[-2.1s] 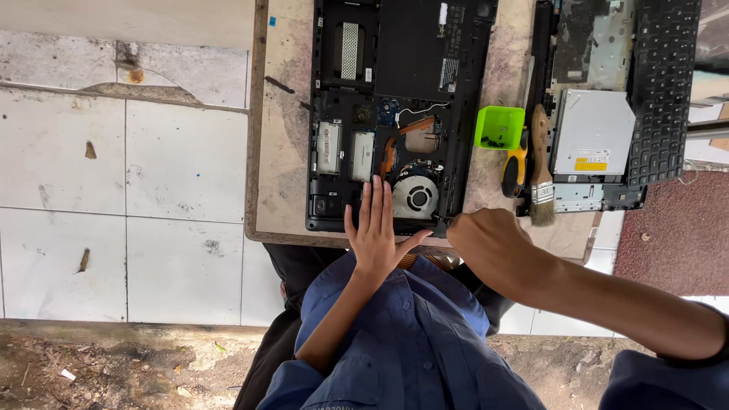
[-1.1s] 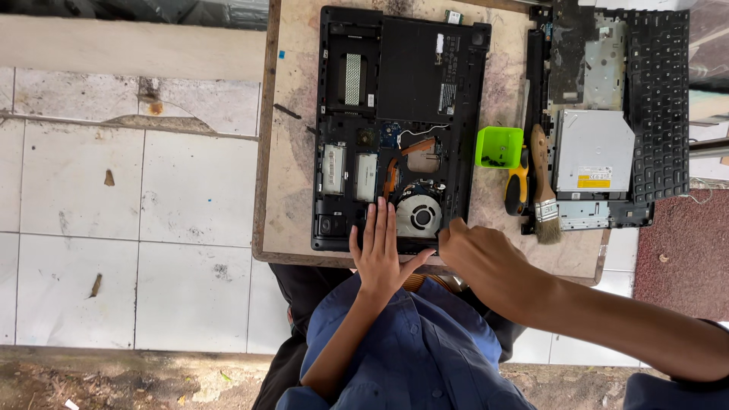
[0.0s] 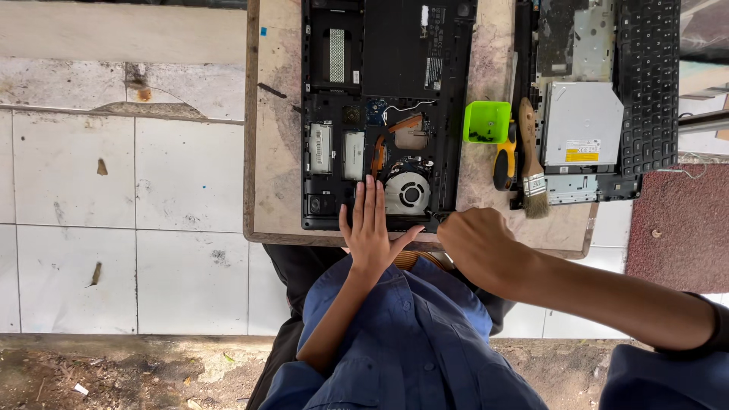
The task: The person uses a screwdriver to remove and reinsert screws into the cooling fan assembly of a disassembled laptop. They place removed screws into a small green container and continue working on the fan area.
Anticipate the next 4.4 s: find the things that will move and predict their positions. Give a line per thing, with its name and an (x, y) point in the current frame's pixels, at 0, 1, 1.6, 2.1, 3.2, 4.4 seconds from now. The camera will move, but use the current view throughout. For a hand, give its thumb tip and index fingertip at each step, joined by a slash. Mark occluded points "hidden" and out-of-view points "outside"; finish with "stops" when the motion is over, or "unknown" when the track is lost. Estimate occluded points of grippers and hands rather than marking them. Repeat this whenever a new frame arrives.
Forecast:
small green plastic container: (486, 122) (486, 122) (486, 122) (486, 122) (486, 122) (462, 229)
black and gray screwdriver: hidden hidden hidden hidden (493, 148) (468, 306)
left hand: (427, 228)/(381, 185) (426, 228)/(386, 185) (437, 227)/(434, 230) (437, 217)/(443, 210) (407, 192)/(415, 191) (452, 238)/(445, 208)
right hand: (465, 243)/(461, 233) (454, 228)/(458, 236) (463, 236)/(459, 255) (466, 222)/(478, 240) (499, 155)/(499, 146) (467, 260)/(468, 253)

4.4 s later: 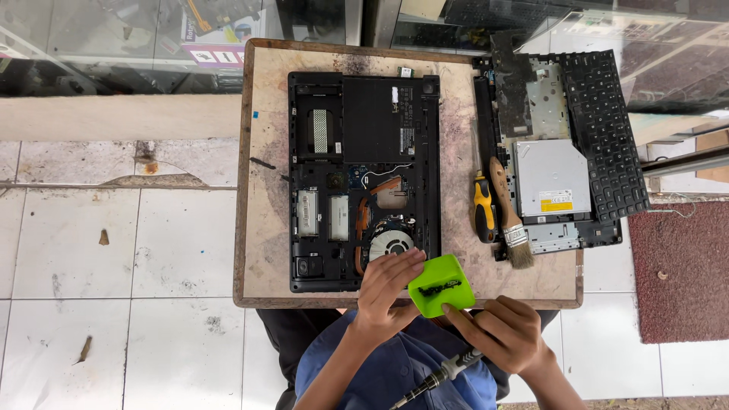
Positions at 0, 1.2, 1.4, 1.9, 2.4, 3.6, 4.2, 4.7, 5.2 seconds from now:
small green plastic container: (441, 287) (426, 296) (435, 311) (436, 317) (442, 306) (461, 240) (460, 229) (457, 218) (457, 218)
black and gray screwdriver: (453, 367) (560, 319) (577, 350) (509, 355) (536, 302) (534, 247) (535, 247) (511, 299) (492, 284)
left hand: (433, 296)/(422, 267) (420, 317)/(409, 272) (433, 330)/(417, 284) (433, 336)/(418, 286) (438, 330)/(422, 279) (477, 233)/(480, 214) (470, 229)/(476, 220) (405, 260)/(410, 258) (397, 296)/(398, 302)
right hand: (449, 318)/(448, 310) (568, 330)/(574, 308) (619, 367)/(596, 343) (518, 362)/(514, 339) (576, 299)/(586, 309) (570, 244)/(550, 245) (570, 247)/(552, 245) (501, 273)/(497, 282) (513, 260)/(492, 265)

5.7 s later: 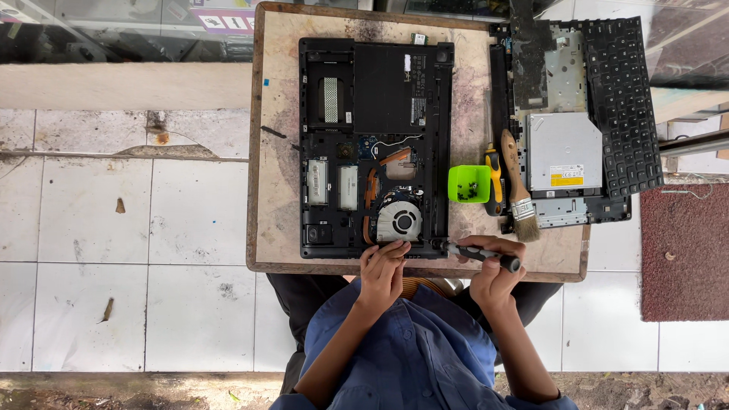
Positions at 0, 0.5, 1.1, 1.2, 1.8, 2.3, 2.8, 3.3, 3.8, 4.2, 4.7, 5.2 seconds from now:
black and gray screwdriver: (476, 253) (476, 252) (471, 252) (472, 253) (461, 251) (449, 246) (453, 248) (447, 251) (440, 243) hidden hidden hidden
right hand: (498, 256)/(483, 248) (481, 252)/(478, 250) (475, 256)/(475, 251) (475, 257)/(476, 252) (449, 263)/(448, 253) (457, 253)/(475, 259) (466, 256)/(484, 264) (449, 266)/(451, 268) (447, 244)/(468, 264) (443, 259)/(443, 267) (461, 242)/(469, 252) (460, 248)/(472, 257)

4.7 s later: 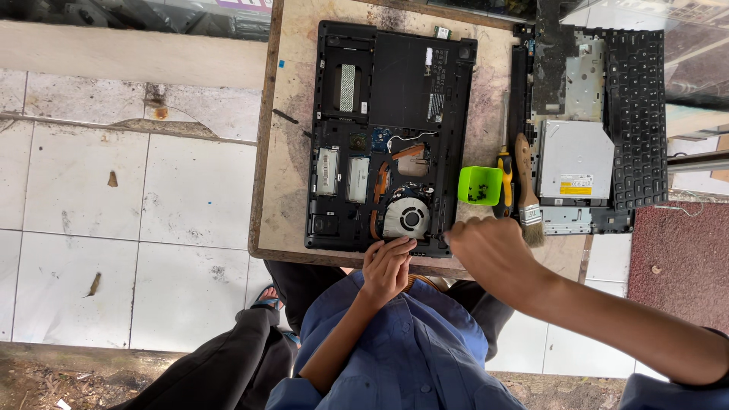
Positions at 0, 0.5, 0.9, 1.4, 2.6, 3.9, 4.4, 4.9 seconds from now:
right hand: (469, 241)/(478, 252) (468, 248)/(479, 257) (446, 254)/(443, 260) (460, 243)/(466, 253) (448, 256)/(476, 264) (460, 251)/(465, 252) (457, 266)/(452, 258) (459, 240)/(458, 246)

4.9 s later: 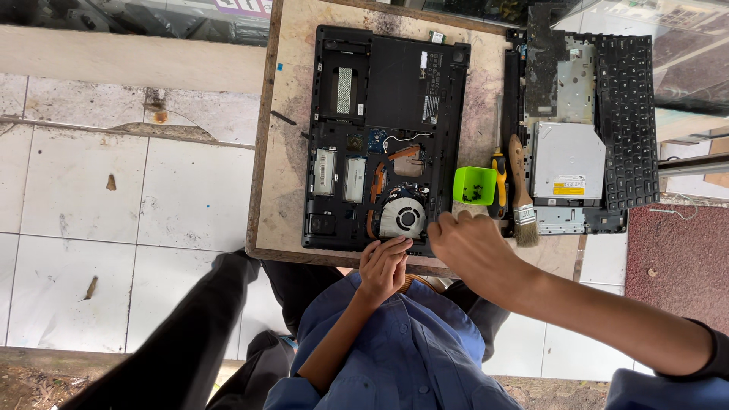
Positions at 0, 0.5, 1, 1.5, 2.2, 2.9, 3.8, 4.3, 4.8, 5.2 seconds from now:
black and gray screwdriver: hidden hidden hidden (472, 237) (422, 241) (414, 239) (483, 225) (479, 247) (489, 240) (486, 242)
right hand: (455, 238)/(455, 245) (472, 240)/(458, 239) (469, 231)/(457, 239) (468, 248)/(476, 237) (432, 248)/(428, 238) (433, 243)/(426, 235) (481, 234)/(478, 221) (441, 233)/(444, 232) (450, 232)/(455, 230) (446, 233)/(453, 231)

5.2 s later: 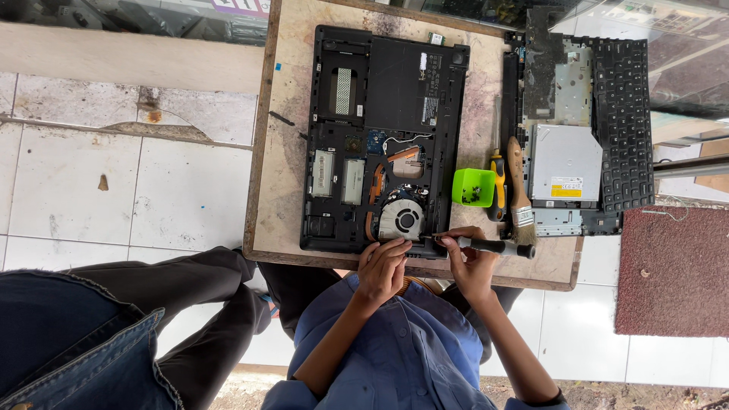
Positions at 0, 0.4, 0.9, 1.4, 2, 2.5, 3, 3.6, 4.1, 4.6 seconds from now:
black and gray screwdriver: (485, 245) (455, 250) (468, 226) (467, 238) (465, 236) (466, 239) (470, 240) (469, 242) (463, 239) (456, 241)
left hand: (408, 257)/(406, 257) (408, 257)/(406, 257) (408, 256)/(405, 257) (420, 248)/(420, 252) (417, 248)/(421, 251) (418, 251)/(421, 256) (414, 246)/(418, 252) (409, 243)/(416, 248) stops
right hand: (445, 236)/(452, 234) (436, 245)/(428, 236) (437, 231)/(452, 215) (435, 237)/(453, 226) (437, 241)/(456, 228) (432, 247)/(453, 234) (447, 243)/(468, 236) (442, 242)/(476, 225) (450, 246)/(445, 240) (439, 254)/(445, 232)

